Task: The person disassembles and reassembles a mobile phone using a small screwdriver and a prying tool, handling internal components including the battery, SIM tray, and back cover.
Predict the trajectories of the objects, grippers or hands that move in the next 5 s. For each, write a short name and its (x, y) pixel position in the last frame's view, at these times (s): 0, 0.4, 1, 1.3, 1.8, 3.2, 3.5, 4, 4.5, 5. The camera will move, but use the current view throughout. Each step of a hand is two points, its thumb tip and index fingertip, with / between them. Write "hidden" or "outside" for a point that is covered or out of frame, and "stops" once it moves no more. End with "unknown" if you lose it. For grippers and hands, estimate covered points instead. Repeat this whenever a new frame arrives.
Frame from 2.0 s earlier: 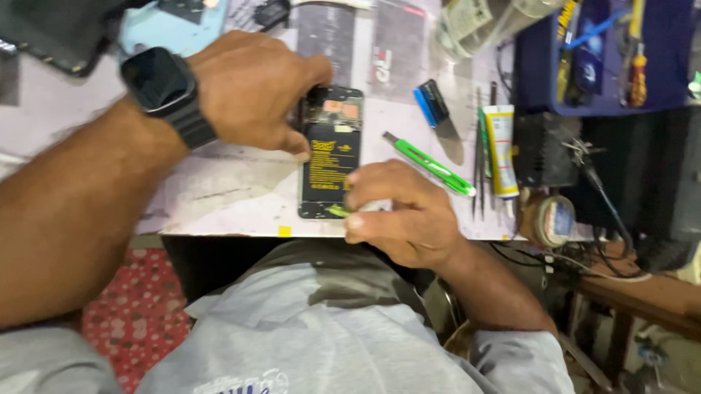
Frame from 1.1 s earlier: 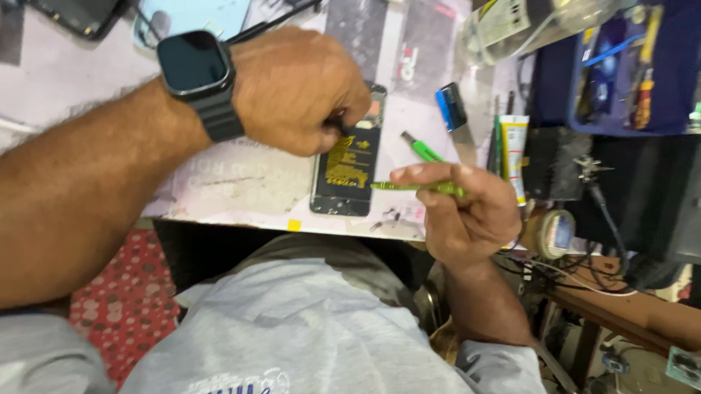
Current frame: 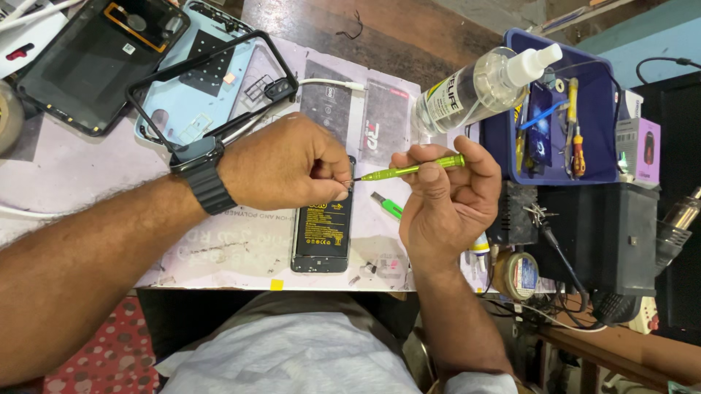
small yellow-green screwdriver: (411, 170) (419, 189) (416, 193) (416, 193) (409, 196) (394, 192) (392, 193) (370, 196) (374, 191) (363, 191)
left hand: (338, 195)/(336, 190) (345, 200)/(337, 188) (347, 201)/(334, 188) (346, 201)/(333, 187) (347, 198)/(330, 187) (311, 201)/(323, 184) (315, 200)/(323, 185) (308, 204)/(326, 183) stops
right hand: (431, 167)/(459, 146) (443, 191)/(478, 174) (435, 198)/(471, 181) (435, 197)/(472, 181) (423, 197)/(467, 184) (395, 199)/(423, 179) (394, 199)/(421, 180) (380, 197)/(377, 182) (377, 197)/(389, 176) (376, 204)/(372, 188)

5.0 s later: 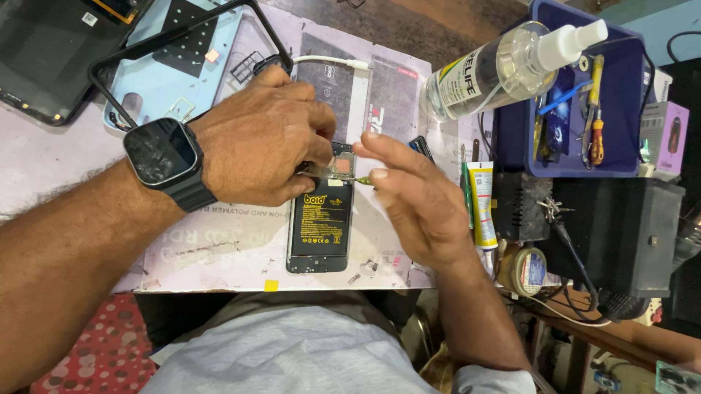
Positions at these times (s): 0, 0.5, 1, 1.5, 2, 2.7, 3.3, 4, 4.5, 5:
opened phone with black and yellow battery: (322, 208) (321, 208) (321, 210) (323, 209) (321, 210) (322, 211) (322, 215) (322, 212) (328, 206) (306, 227)
small yellow-green screwdriver: (369, 181) (367, 181) (383, 184) (385, 180) (385, 183) (385, 180) (387, 184) (370, 174) (375, 172) (436, 179)
left hand: (306, 191)/(324, 167) (304, 191)/(320, 168) (305, 191)/(326, 166) (303, 192)/(330, 166) (294, 192)/(314, 174) (298, 194)/(327, 167) (297, 194)/(321, 167) (313, 188)/(324, 165) (323, 181)/(345, 156) (303, 173)/(315, 136)
right hand: (383, 194)/(381, 178) (370, 184)/(384, 162) (368, 189)/(389, 156) (373, 184)/(395, 152) (388, 190)/(396, 162) (379, 176)/(391, 153) (371, 180)/(383, 156) (386, 174)/(413, 179) (401, 176)/(402, 172) (448, 197)/(443, 178)

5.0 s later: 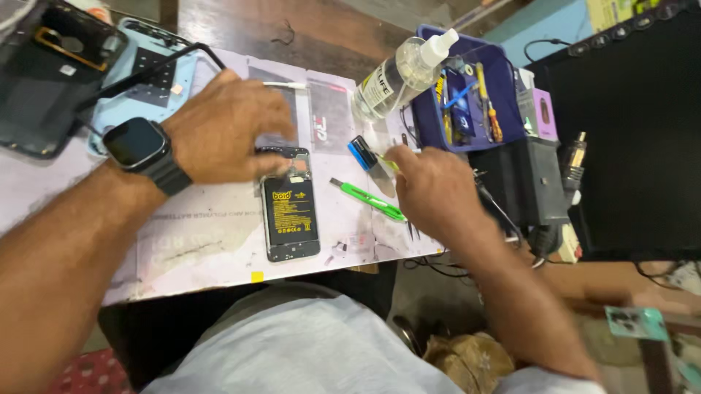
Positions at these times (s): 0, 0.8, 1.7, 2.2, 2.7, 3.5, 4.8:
small yellow-green screwdriver: (390, 164) hidden hidden hidden hidden (408, 174) (408, 174)
small SIM tray: hidden hidden hidden hidden (269, 65) (348, 208) (343, 214)
clear phone case with black rim: (153, 98) (153, 98) (153, 98) (153, 98) (153, 98) (153, 98) (177, 91)
left hand: (283, 170)/(289, 140) (273, 226)/(251, 179) (183, 59)/(185, 60) (188, 55)/(191, 56) (179, 63)/(184, 60) (265, 124)/(272, 117) (182, 117)/(149, 53)
right hand: (402, 175)/(395, 161) (308, 129)/(296, 99) (222, 79)/(209, 69) (230, 86)/(226, 75) (285, 72)/(285, 59) (354, 212)/(353, 204) (347, 187)/(353, 166)

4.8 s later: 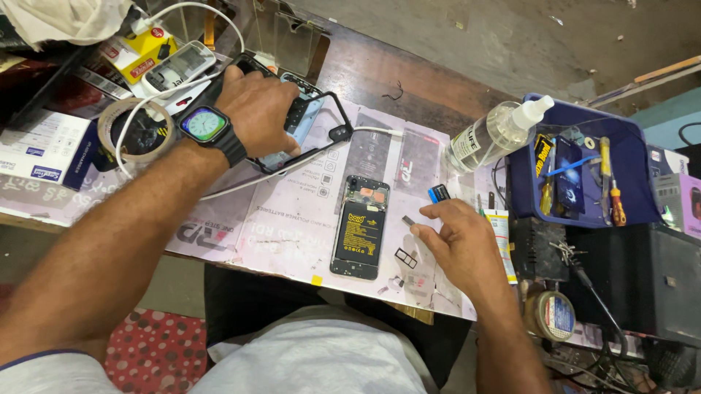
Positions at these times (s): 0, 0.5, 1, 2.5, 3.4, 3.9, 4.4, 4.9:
opened phone with black and yellow battery: (360, 228) (360, 228) (360, 228) (360, 228) (360, 228) (360, 228) (361, 215) (365, 210)
clear phone case with black rim: (298, 134) (295, 125) (286, 162) (287, 154) stops
dark grey phone back cover: (225, 88) (225, 88) (225, 88) (242, 77) (408, 169) (433, 211) (421, 209) (421, 209)
left hand: (295, 153)/(285, 107) (290, 109)/(284, 102) (276, 142)/(287, 130) (229, 57)/(226, 55) (375, 152)/(370, 167) (346, 243)/(345, 213) (339, 266)/(335, 250) (344, 264)/(336, 253)
right hand: (414, 230)/(423, 213) (402, 232)/(410, 215) (385, 207)/(390, 190) (372, 215)/(375, 192) (418, 202)/(415, 188) (454, 222)/(457, 204) (391, 197)/(383, 173) (380, 188)/(381, 168)

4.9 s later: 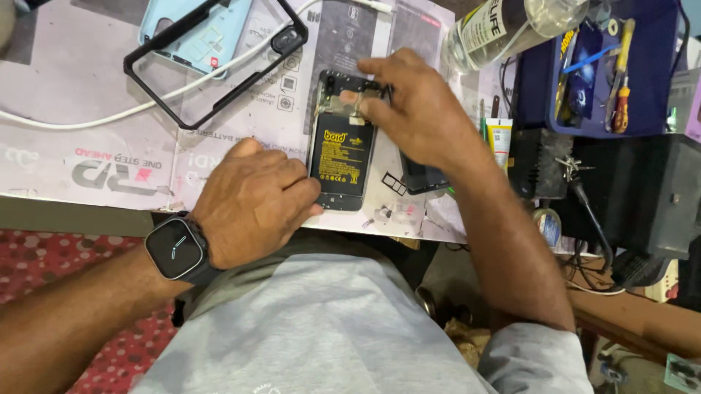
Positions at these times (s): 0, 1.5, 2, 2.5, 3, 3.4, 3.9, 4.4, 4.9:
opened phone with black and yellow battery: (344, 141) (357, 127) (322, 132) (316, 134) (320, 145) stops
dark grey phone back cover: (418, 153) (418, 153) (418, 153) (422, 135) (421, 133) (407, 143) (363, 125) (349, 136) (350, 138)
left hand: (318, 213)/(307, 200) (343, 133)/(352, 101) (288, 55)/(370, 111) (322, 100)/(330, 105) (308, 136)/(304, 118) (316, 138)/(310, 113) (314, 136)/(312, 118) (320, 138)/(314, 116) (327, 143)/(309, 121)
right hand: (361, 103)/(363, 71) (380, 149)/(373, 134) (347, 204)/(355, 173) (415, 164)/(446, 132) (409, 161)/(457, 118) (423, 159)/(424, 130) (355, 171)/(375, 126) (333, 176)/(375, 125) (342, 177)/(373, 119)

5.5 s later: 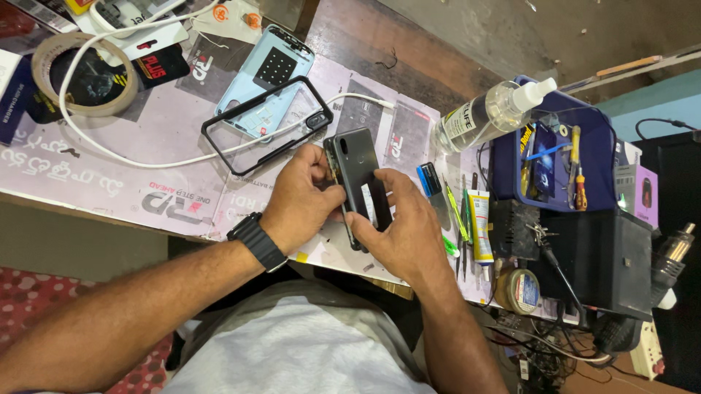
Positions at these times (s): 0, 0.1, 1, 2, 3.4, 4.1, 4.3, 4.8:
opened phone with black and yellow battery: (338, 194) (338, 193) (347, 193) (341, 197) (321, 193) (327, 178) (327, 176) (337, 183)
dark grey phone back cover: (363, 184) (362, 186) (355, 181) (349, 186) (328, 149) (339, 131) (337, 127) (355, 126)
left hand: (342, 191)/(335, 169) (341, 189)/(338, 162) (361, 221)/(343, 140) (338, 223)/(331, 175) (285, 165)/(301, 144) (298, 148)/(318, 125) (305, 144)/(307, 128) (324, 123)/(330, 111)
right hand: (351, 221)/(381, 172) (351, 218)/(384, 167) (375, 201)/(363, 181) (380, 204)/(386, 171) (355, 192)/(363, 176) (351, 203)/(361, 166) (359, 196)/(361, 171) (388, 123)/(390, 109)

